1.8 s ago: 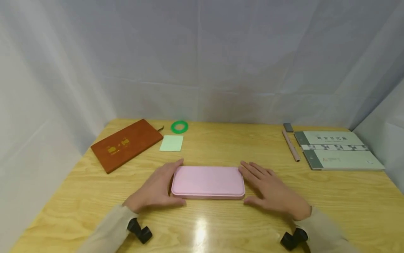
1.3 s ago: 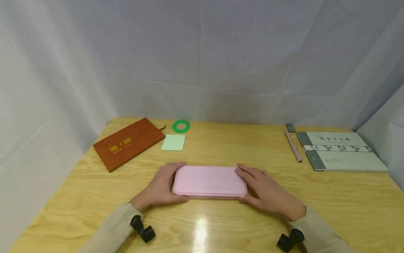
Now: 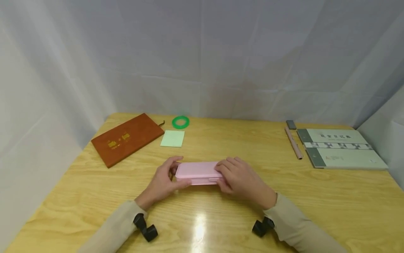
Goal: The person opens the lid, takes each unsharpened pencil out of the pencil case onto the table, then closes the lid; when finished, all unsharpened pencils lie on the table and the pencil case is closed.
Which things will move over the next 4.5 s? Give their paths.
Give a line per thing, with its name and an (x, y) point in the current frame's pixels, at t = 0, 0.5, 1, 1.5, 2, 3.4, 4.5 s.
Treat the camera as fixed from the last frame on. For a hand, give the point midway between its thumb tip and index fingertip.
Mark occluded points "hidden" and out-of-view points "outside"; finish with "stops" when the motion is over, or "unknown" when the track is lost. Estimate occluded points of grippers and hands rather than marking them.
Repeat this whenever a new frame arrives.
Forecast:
pink pencil case: (204, 173) (204, 174) (213, 177) (213, 171) stops
black striped pencil: hidden hidden hidden hidden hidden (219, 170) (285, 180)
right hand: (211, 172) (210, 173) (216, 158) (217, 138) (217, 165) (218, 171) (286, 182)

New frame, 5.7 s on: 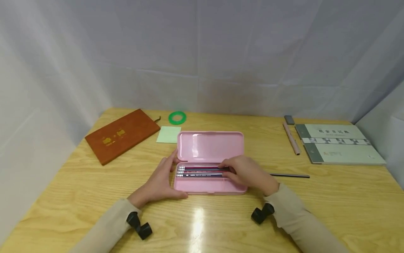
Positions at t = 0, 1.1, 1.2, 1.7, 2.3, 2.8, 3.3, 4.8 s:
pink striped pencil: (208, 171) (254, 173) (271, 177) (277, 179) (262, 174) (277, 173) stops
dark blue striped pencil: hidden hidden hidden hidden hidden hidden (207, 171) (277, 181)
right hand: (215, 171) (259, 173) (272, 178) (272, 175) (255, 169) (216, 170) (210, 170) (272, 174)

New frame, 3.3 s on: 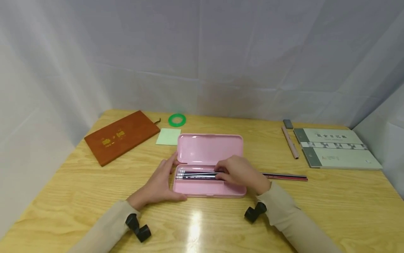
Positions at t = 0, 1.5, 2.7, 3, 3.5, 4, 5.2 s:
dark blue striped pencil: (207, 174) (275, 184) (276, 179) stops
red pencil: (209, 170) (209, 170) (209, 170) (209, 172) (213, 168) (262, 177) (299, 182)
right hand: (209, 173) (271, 177) (220, 171) (218, 172) (223, 168) (267, 178) (247, 172)

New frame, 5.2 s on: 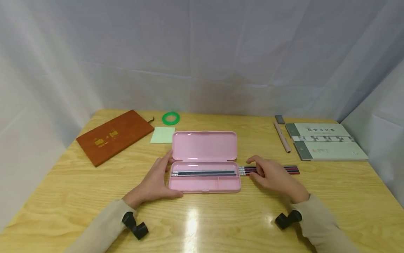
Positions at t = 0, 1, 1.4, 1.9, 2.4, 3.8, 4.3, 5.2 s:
red pencil: (290, 174) (271, 171) stops
teal striped pencil: (203, 172) (203, 170) (217, 165) (270, 178) (269, 178) (275, 173) stops
dark blue pencil: hidden hidden hidden hidden (205, 175) (205, 170) (212, 167) (270, 183)
right hand: (242, 167) (209, 167) (227, 164) (275, 177) (271, 177) (219, 171) (228, 166) (285, 185)

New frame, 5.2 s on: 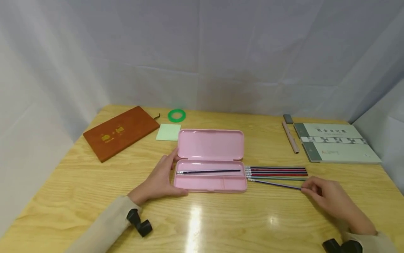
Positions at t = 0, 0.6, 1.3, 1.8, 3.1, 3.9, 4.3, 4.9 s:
dark blue pencil: (278, 185) (261, 180) (280, 182) stops
dark blue pencil: (209, 171) (209, 171) (209, 171) (233, 165) (268, 182) (279, 182) stops
red pencil: hidden hidden hidden hidden hidden (208, 176) (210, 174) (266, 185)
right hand: (292, 187) (255, 174) (217, 169) (241, 167) (262, 179) (219, 176) (219, 174) (272, 187)

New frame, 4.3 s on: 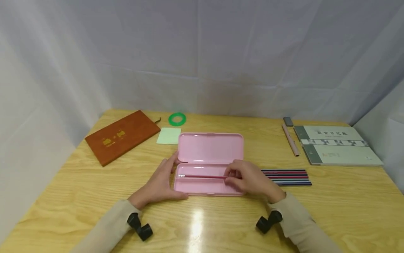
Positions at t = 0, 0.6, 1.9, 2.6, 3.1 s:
pink pencil case: (210, 167) (210, 167) (210, 167) (210, 173) (210, 178)
red pencil: (210, 177) (266, 187) (306, 190) (271, 189) (271, 189)
right hand: (219, 177) (273, 190) (246, 177) (241, 149) (230, 184)

